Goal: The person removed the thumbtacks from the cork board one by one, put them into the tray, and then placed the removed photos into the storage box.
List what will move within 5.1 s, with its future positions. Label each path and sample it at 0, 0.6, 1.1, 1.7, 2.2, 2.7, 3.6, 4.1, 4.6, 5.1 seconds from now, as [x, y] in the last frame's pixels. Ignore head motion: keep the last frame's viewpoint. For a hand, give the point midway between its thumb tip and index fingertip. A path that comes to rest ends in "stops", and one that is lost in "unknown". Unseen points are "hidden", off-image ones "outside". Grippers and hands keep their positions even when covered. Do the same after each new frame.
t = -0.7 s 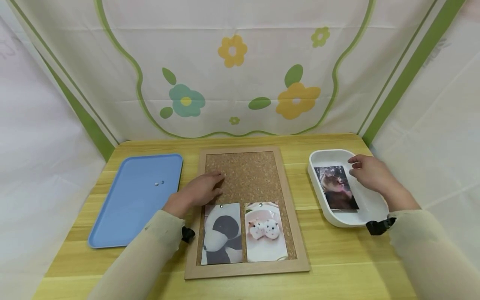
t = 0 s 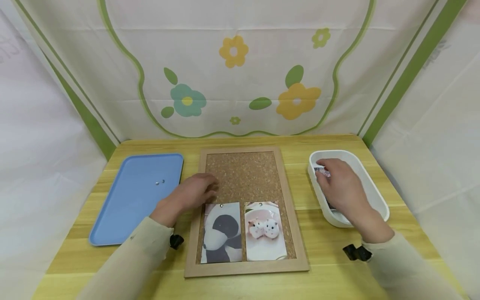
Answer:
left hand: [216, 190] [218, 199] [221, 205] [220, 202] [222, 203] [222, 206] [219, 203] [224, 205] stops
right hand: [320, 168] [266, 218] [242, 252] [241, 257] stops

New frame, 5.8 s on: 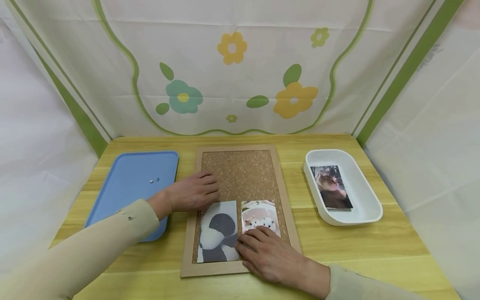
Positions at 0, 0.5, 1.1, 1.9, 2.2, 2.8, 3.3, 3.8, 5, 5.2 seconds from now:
left hand: [213, 199] [194, 198] [165, 192] [139, 191] [142, 190] [177, 196] [198, 219] [206, 229] unknown
right hand: [238, 256] [238, 256] [238, 256] [238, 256] [238, 255] [240, 250] [242, 217] [238, 199] [228, 226] [229, 225]

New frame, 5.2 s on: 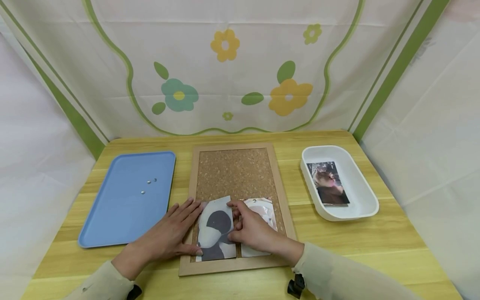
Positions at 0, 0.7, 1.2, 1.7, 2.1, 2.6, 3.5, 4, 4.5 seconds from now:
gray and white plush photo: [216, 227] [232, 214] [254, 200] [275, 184] [290, 175] [315, 170] [334, 169] [345, 172] [341, 179]
right hand: [227, 223] [244, 206] [267, 190] [289, 176] [302, 167] [324, 163] [346, 159] [356, 160] [346, 165]

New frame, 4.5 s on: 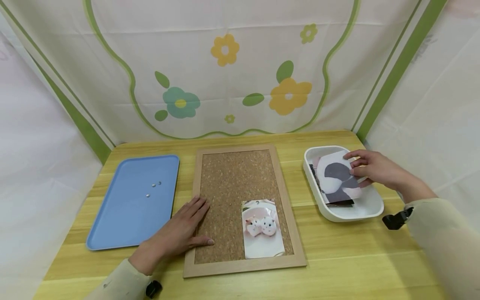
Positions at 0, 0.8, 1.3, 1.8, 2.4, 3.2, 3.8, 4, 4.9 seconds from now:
right hand: [349, 165] [350, 164] [343, 161] [312, 174] [283, 221] [279, 238] stops

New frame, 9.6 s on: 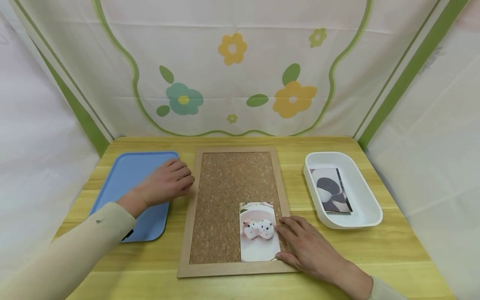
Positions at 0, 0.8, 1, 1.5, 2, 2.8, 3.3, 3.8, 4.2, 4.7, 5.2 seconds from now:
left hand: [188, 183] [138, 182] [134, 183] [135, 181] [137, 180] [194, 182] [232, 208] [245, 226] [245, 230] [244, 232] unknown

